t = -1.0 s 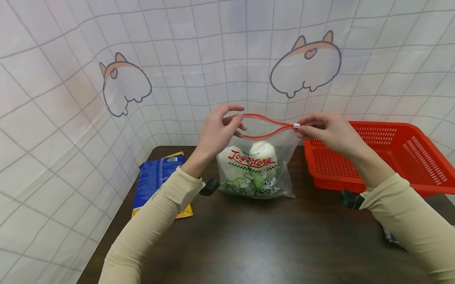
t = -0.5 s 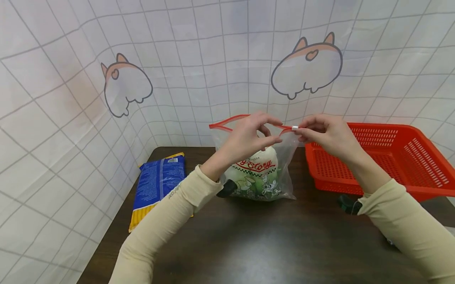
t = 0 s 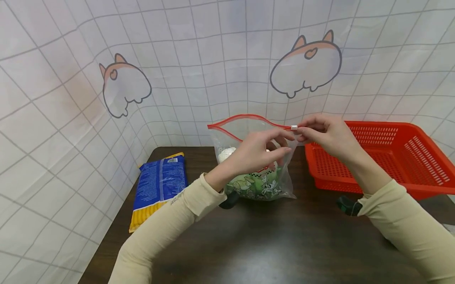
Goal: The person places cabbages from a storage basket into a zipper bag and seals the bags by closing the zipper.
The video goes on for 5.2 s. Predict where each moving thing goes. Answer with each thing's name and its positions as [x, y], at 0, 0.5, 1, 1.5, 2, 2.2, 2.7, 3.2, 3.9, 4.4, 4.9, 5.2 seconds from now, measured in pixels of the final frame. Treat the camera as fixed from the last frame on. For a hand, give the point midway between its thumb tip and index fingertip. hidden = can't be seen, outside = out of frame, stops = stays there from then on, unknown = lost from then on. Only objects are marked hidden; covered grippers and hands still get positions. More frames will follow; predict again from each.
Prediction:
left hand: [289, 146] [281, 128] [287, 133] [288, 136] [288, 138] [288, 139] [282, 139] [270, 138] [256, 137] stops
right hand: [294, 131] [296, 133] [295, 135] [292, 135] [291, 137] [291, 138] [295, 137] [300, 137] [305, 137] [306, 137] [305, 139] [304, 140]

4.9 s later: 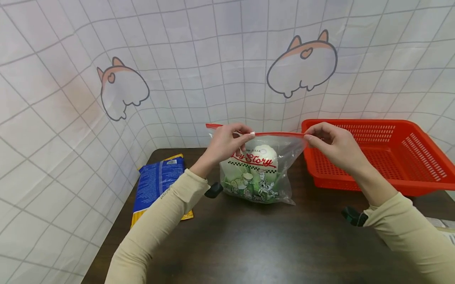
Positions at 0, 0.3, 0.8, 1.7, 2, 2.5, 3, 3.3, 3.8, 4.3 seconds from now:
clear Toy Story zipper bag with cabbages: [255, 165] [255, 165] [255, 166] [255, 166] [255, 167] [257, 167] [259, 167] [262, 168] [264, 169] [268, 180]
left hand: [252, 137] [252, 139] [246, 139] [231, 137] [229, 137] [226, 137] [223, 137] [219, 137] [215, 137] [213, 145]
right hand: [302, 138] [301, 139] [301, 139] [303, 140] [304, 140] [307, 141] [310, 141] [313, 141] [318, 140] [330, 146]

